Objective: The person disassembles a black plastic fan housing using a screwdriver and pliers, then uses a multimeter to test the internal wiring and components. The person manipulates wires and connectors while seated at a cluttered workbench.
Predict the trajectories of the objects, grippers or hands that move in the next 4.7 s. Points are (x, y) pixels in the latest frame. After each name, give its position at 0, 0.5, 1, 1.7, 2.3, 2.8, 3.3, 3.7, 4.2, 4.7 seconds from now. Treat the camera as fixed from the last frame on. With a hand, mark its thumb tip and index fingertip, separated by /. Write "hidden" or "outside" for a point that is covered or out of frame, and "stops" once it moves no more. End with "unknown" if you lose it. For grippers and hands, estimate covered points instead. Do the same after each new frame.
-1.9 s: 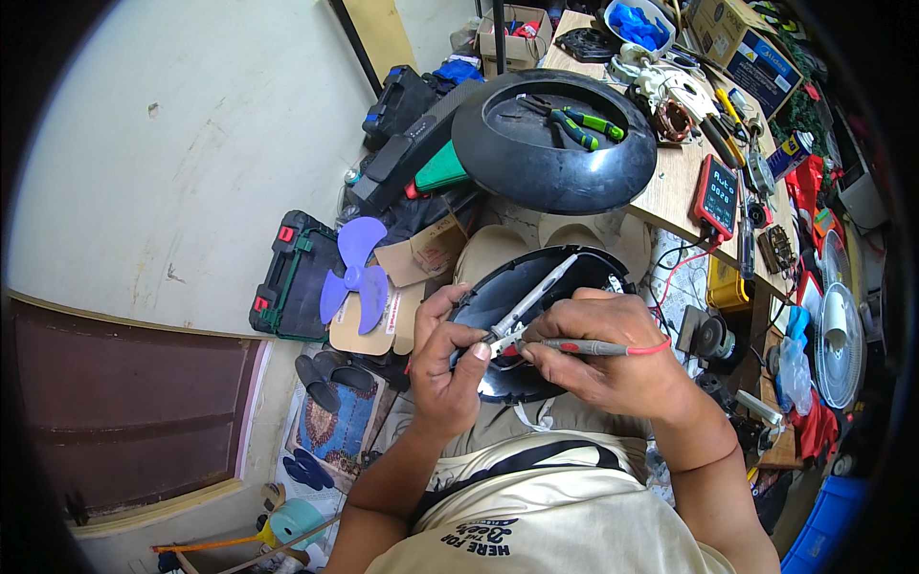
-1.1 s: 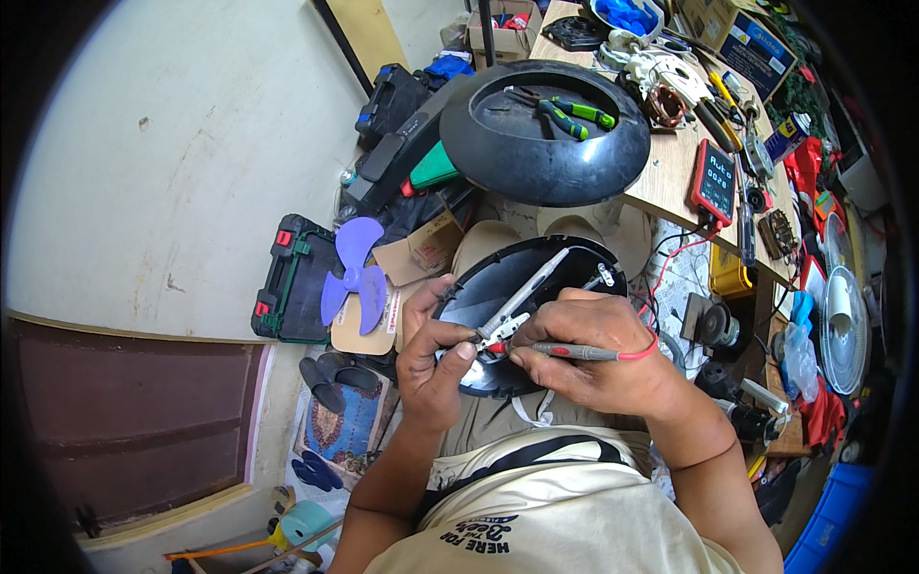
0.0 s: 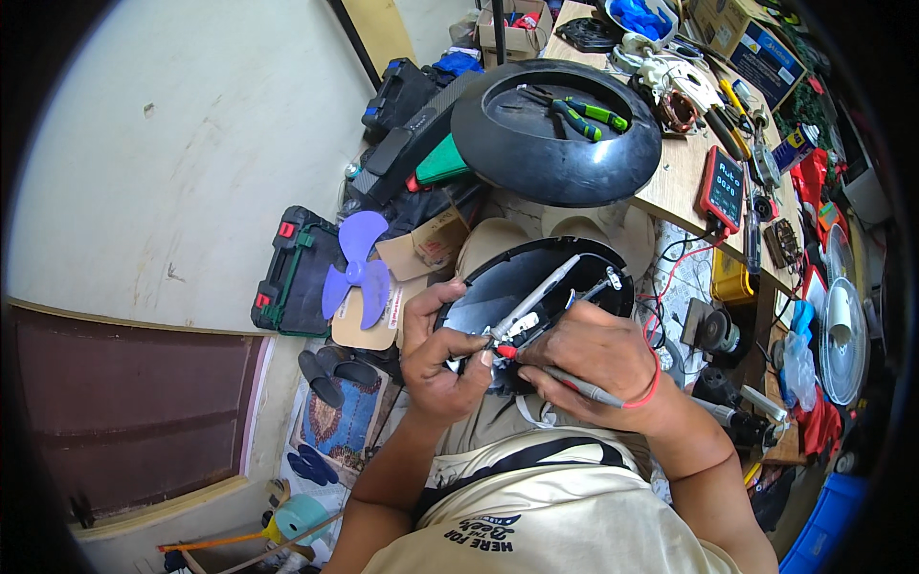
black plastic fan housing: (531, 307) (537, 306) (537, 308) (538, 309) (524, 307) (600, 303) (663, 298) (689, 310) (600, 287) (575, 383)
red-tipped multimeter probe: (569, 379) (595, 370) (582, 379) (570, 376) (575, 285) (657, 270) (708, 292) (726, 305) (766, 324) (717, 331)
black-tipped gray multimeter probe: (536, 297) (540, 293) (543, 293) (547, 299) (528, 288) (626, 264) hidden hidden hidden hidden
white fan switch block: (510, 333) (513, 330) (508, 333) (500, 340) (510, 315) (585, 313) (577, 304) (570, 297) (563, 289) (521, 398)
left hand: (488, 349)/(482, 345) (495, 348)/(490, 341) (497, 351)/(495, 341) (499, 355)/(495, 345) (502, 311)/(502, 304) (576, 377)/(552, 244) (658, 363)/(654, 254) (700, 362)/(695, 254) (552, 327)/(539, 238) (509, 458)/(455, 323)
right hand: (535, 374)/(535, 362) (546, 372)/(551, 359) (542, 373)/(543, 365) (534, 377)/(532, 364) (551, 296)/(540, 273) (625, 272)/(624, 259) (691, 281)/(689, 273) (715, 293)/(713, 284) (756, 318)/(754, 299) (701, 318)/(700, 298)

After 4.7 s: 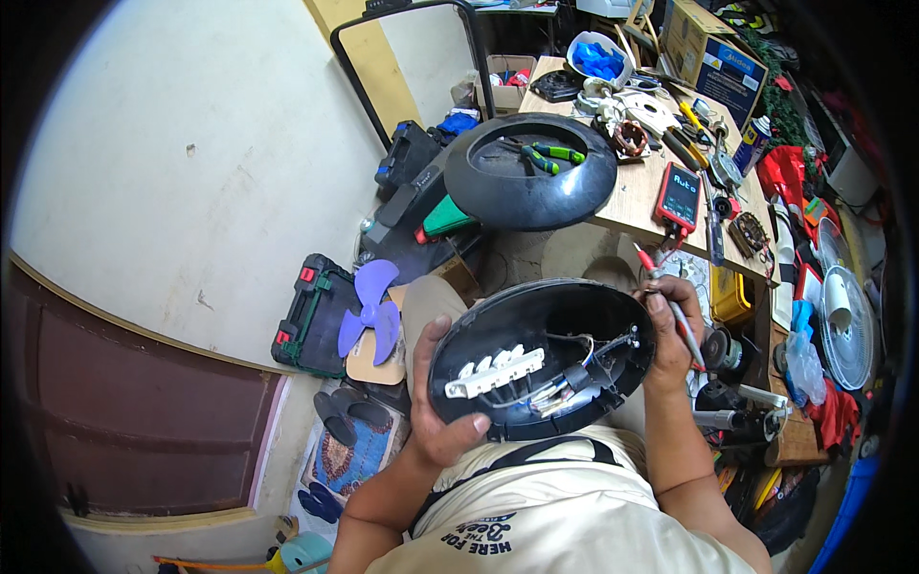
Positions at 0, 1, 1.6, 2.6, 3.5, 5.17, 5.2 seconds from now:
black plastic fan housing: (541, 359) (523, 405) (516, 406) (510, 408) (526, 418) stops
red-tipped multimeter probe: (673, 309) (671, 314) (653, 314) (656, 330) (659, 336) (640, 455) (640, 455)
white fan switch block: (495, 373) (478, 433) (491, 429) (480, 424) (491, 436) stops
left hand: (486, 421)/(440, 313) (462, 472)/(409, 376) (483, 446)/(479, 434) (479, 440)/(458, 430) (498, 459)/(492, 439) (484, 456)/(473, 443) (482, 456)/(472, 445)
right hand: (654, 298)/(654, 285) (642, 295)/(632, 277) (621, 296)/(613, 275) (625, 316)/(618, 294) (633, 318)/(628, 298) (606, 470)/(608, 454) (608, 472)/(610, 454)

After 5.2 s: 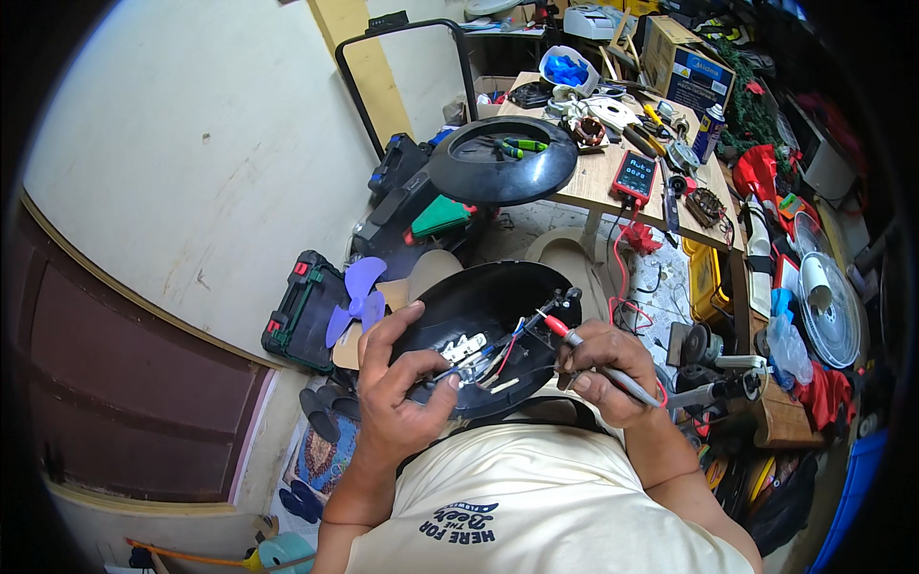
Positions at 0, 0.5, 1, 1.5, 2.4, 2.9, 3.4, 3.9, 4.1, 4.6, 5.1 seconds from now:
black plastic fan housing: (485, 337) (480, 329) (483, 344) (505, 379) (512, 380) (510, 380) (510, 377) (503, 379) (490, 420) (498, 385) (489, 382)
red-tipped multimeter probe: (602, 364) (609, 346) (604, 369) (612, 418) (615, 416) (617, 410) (617, 406) (604, 367) (492, 386) (551, 369) (535, 384)
black-tipped gray multimeter probe: hidden hidden hidden hidden hidden hidden hidden hidden hidden (488, 369) (486, 406)
white fan switch block: (459, 354) (455, 346) (455, 361) (467, 397) (476, 394) (472, 394) (471, 393) (471, 394) (470, 394) (465, 394) (453, 402)
left hand: (451, 380)/(440, 364) (441, 363)/(432, 355) (448, 395)/(438, 380) (470, 438)/(462, 423) (468, 417)/(461, 415) (441, 435)/(456, 404) (452, 433)/(461, 403) (441, 406)/(440, 383) (458, 396)/(445, 371) (453, 385)/(441, 376) (437, 382)/(430, 351)
right hand: (571, 383)/(571, 365) (591, 368)/(579, 354) (580, 397)/(574, 385) (588, 446)/(586, 431) (590, 444)/(589, 431) (591, 439)/(591, 420) (593, 433)/(593, 416) (573, 381)/(569, 357) (487, 400)/(473, 377) (530, 369)/(506, 358) (512, 420)/(489, 400)

